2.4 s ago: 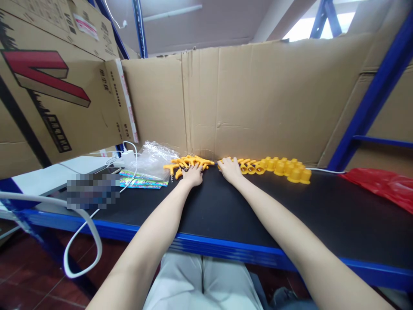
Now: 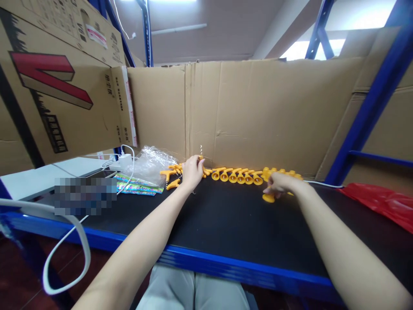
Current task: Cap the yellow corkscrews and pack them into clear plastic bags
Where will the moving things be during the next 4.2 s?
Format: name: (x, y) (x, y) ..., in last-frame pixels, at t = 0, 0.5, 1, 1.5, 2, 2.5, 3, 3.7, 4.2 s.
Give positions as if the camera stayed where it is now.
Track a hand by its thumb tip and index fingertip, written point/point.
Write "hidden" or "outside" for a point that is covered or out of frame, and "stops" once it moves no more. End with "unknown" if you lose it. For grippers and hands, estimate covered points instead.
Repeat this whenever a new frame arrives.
yellow T-handle corkscrew: (200, 160) (216, 192) (210, 193) (208, 193) (206, 188) (206, 189) (208, 185) stops
yellow plastic cap: (268, 195) (241, 186) (237, 188) (230, 189) (231, 187) (234, 189) (228, 186) stops
left hand: (202, 160)/(202, 160) (219, 191)/(216, 192) (210, 197)/(205, 195) (205, 195)/(206, 194) (201, 192)/(203, 189) (200, 192)/(203, 189) (205, 189)/(208, 185) (207, 186)/(209, 181) (206, 185)/(209, 180)
right hand: (263, 193)/(269, 192) (237, 196)/(241, 188) (239, 192)/(238, 185) (233, 195)/(229, 187) (235, 193)/(233, 187) (238, 194)/(234, 188) (228, 191)/(227, 184) (228, 176)/(229, 185) (234, 171)/(232, 190)

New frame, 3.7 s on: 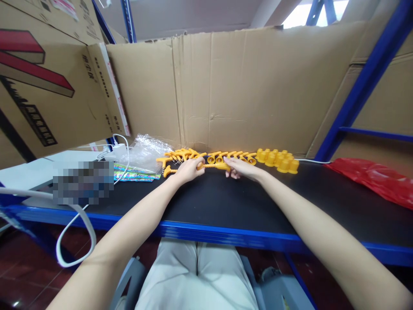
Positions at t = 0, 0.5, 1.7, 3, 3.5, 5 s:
yellow plastic cap: (223, 166) (223, 165) (221, 162) (221, 163) (221, 163) (223, 156)
left hand: (203, 169)/(205, 165) (202, 169)/(205, 164) (208, 165)/(204, 161) (207, 165)/(204, 161) (207, 165)/(205, 160) (210, 166)/(205, 152)
right hand: (223, 159)/(224, 168) (228, 153)/(227, 172) (227, 165)/(223, 158) (227, 155)/(227, 169) (227, 167)/(224, 160) (228, 150)/(225, 156)

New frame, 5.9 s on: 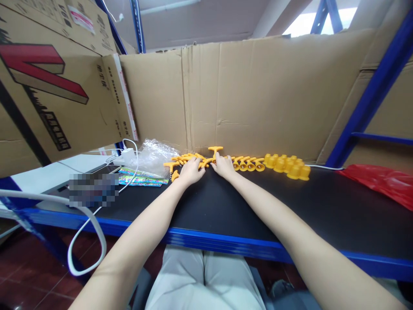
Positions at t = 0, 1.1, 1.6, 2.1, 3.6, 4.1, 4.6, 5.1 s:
yellow T-handle corkscrew: (216, 150) (217, 160) stops
yellow T-handle corkscrew: hidden hidden hidden (206, 158) (202, 150) (204, 159) (200, 161) (202, 163)
yellow plastic cap: (304, 173) hidden hidden (289, 177) (234, 174) (224, 176) (230, 178) (231, 173)
left hand: (204, 168)/(203, 165) (210, 177)/(206, 174) (206, 170)/(216, 166) (206, 165)/(210, 160) (205, 159)/(208, 149) (202, 163)/(207, 156) (203, 166)/(203, 165) (204, 168)/(204, 168)
right hand: (212, 163)/(215, 155) (239, 162)/(241, 159) unknown

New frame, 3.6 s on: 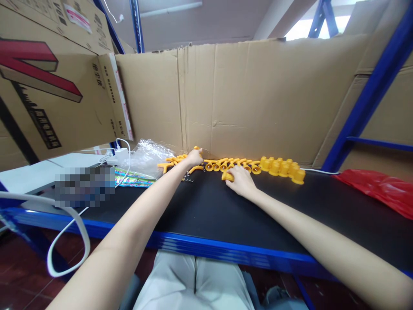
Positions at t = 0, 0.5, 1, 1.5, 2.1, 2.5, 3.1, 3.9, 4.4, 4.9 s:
yellow T-handle corkscrew: (197, 152) (198, 161) (193, 162) (196, 165) (202, 171) (203, 172) stops
yellow plastic cap: (227, 177) (216, 178) (223, 180) (224, 175) (221, 173) (220, 173) stops
left hand: (200, 160)/(203, 150) (196, 164)/(201, 157) (197, 167)/(198, 167) (198, 169)/(198, 170) (205, 174)/(204, 172) (205, 176)/(203, 170) (209, 176)/(204, 169) (207, 170)/(204, 169) stops
right hand: (228, 179)/(227, 174) (216, 179)/(219, 175) (225, 184)/(221, 179) (225, 179)/(223, 171) (223, 176)/(218, 169) (223, 177)/(219, 167) (225, 169)/(224, 176) (224, 173)/(227, 175) (224, 174)/(226, 174) (224, 170)/(224, 173)

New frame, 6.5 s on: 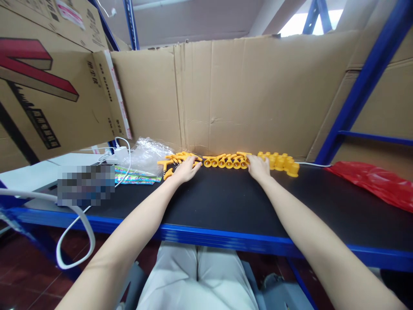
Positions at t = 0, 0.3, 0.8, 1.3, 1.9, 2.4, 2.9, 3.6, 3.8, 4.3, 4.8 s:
yellow T-handle corkscrew: (168, 174) (168, 174) (175, 171) (181, 169) (203, 170) (203, 170) (206, 170) (203, 170) (202, 166) stops
yellow plastic cap: (293, 170) (293, 170) (287, 169) (262, 168) (224, 167) (224, 167) (219, 170) stops
right hand: (249, 164)/(245, 156) (248, 162)/(252, 149) (277, 167)/(288, 160) unknown

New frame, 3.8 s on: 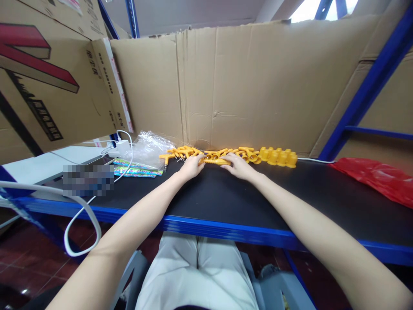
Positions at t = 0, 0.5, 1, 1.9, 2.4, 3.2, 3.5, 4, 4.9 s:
left hand: (204, 165)/(207, 158) (203, 164)/(203, 160) (203, 163)/(203, 160) (205, 164)/(206, 160) (210, 165)/(205, 160) (210, 163)/(206, 159) (209, 158)/(207, 160) (209, 156)/(208, 157) (206, 155)/(204, 158)
right hand: (223, 166)/(218, 160) (226, 166)/(223, 159) (226, 158)/(225, 161) (226, 155)/(226, 169) (225, 162)/(226, 164) (225, 160)/(225, 163) (222, 166)/(222, 160) (220, 155)/(225, 166) (225, 157)/(222, 162)

